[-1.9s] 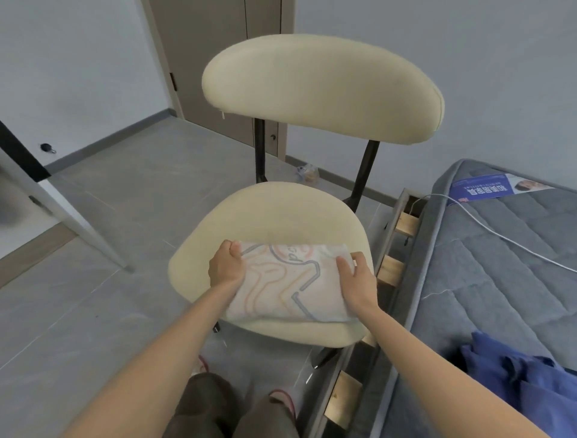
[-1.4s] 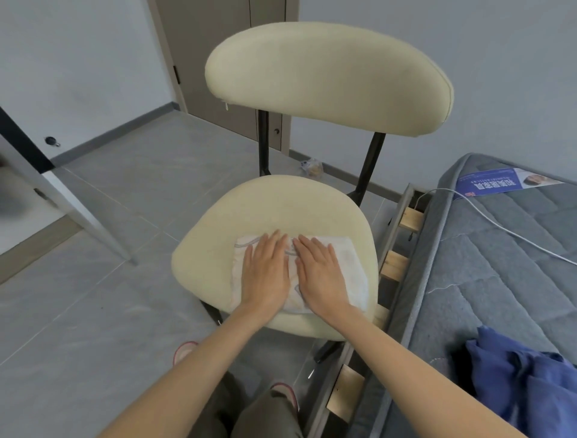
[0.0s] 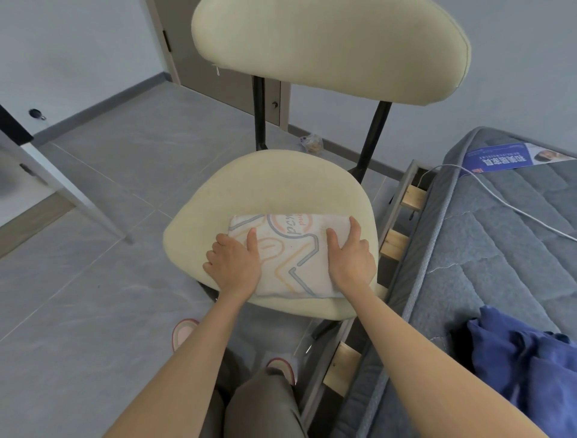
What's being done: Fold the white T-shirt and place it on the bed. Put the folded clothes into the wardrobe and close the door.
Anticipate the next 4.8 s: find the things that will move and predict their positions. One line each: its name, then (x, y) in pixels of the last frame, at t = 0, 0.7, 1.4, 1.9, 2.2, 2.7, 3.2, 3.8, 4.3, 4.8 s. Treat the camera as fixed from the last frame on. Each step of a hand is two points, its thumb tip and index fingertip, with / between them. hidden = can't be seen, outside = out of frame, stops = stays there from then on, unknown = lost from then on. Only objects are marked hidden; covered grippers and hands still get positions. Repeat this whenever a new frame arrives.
white printed T-shirt: (290, 256) (330, 275) outside outside outside outside outside outside outside outside
stack of folded blue and black clothes: (523, 370) (523, 370) (523, 370) (523, 370) (523, 370) (523, 370) outside outside (404, 413) (199, 373)
left hand: (250, 231)/(224, 243) (271, 206)/(268, 225) outside outside outside outside/(479, 354) outside/(543, 371) outside/(531, 367) outside/(511, 253) outside
right hand: (334, 228)/(354, 217) (402, 255)/(423, 253) outside outside outside outside outside outside outside outside

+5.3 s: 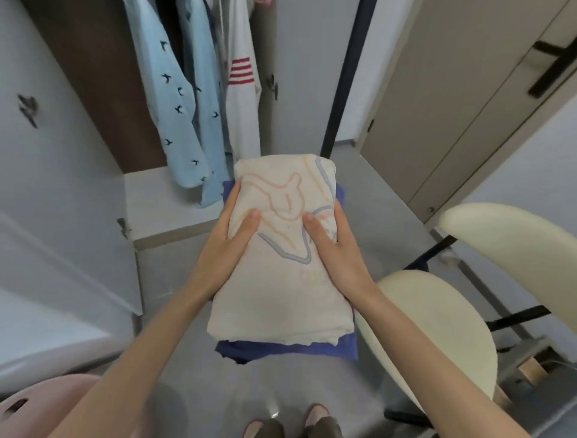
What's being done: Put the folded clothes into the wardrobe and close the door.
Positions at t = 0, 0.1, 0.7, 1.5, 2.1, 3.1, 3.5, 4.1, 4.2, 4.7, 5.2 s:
white printed T-shirt: (283, 250) (256, 214) outside outside outside outside outside stops
stack of folded blue and black clothes: (285, 349) (260, 323) outside outside outside outside outside outside stops
left hand: (258, 204)/(240, 173) (219, 157)/(200, 125) outside outside outside outside outside outside outside outside outside
right hand: (308, 211)/(319, 185) (282, 164)/(293, 139) outside outside outside outside outside outside outside outside outside

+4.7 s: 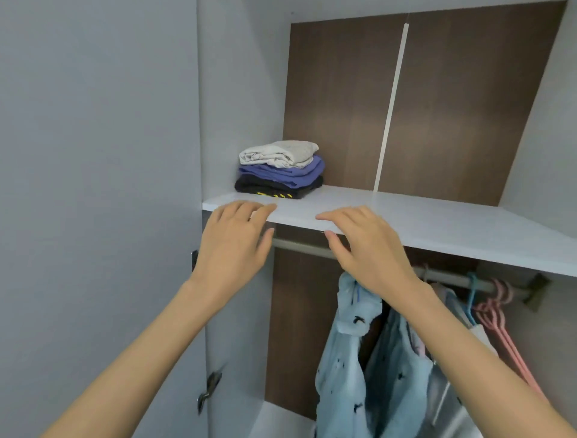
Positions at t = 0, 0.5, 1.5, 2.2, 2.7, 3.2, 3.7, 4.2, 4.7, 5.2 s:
plain white wardrobe door: (99, 217) (99, 217) (99, 217) (126, 411) (233, 354) (268, 310) (269, 301) (272, 299) (305, 400) (305, 400)
left hand: (266, 230)/(268, 207) (200, 415)/(216, 366) outside outside (221, 408)/(245, 373) (299, 351)/(315, 308) (320, 329)/(330, 285) (318, 331)/(328, 287) (380, 405)/(395, 358) unknown
right hand: (330, 233)/(322, 219) outside/(292, 398) outside outside outside (346, 395)/(339, 380) (361, 354)/(352, 352) (364, 356)/(353, 346) outside/(452, 406) unknown

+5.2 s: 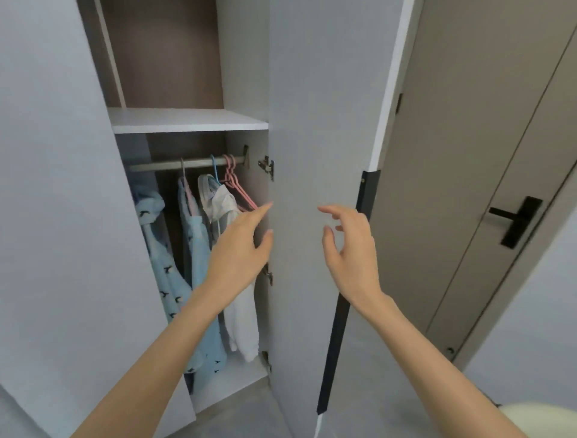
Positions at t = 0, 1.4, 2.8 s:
white wardrobe door with black handle: (320, 190) (244, 230) (218, 173)
left hand: (270, 228)/(271, 198) (270, 267)/(249, 244) (144, 211)/(106, 186)
right hand: (329, 229)/(322, 207) (250, 218)/(255, 218) (124, 172)/(138, 179)

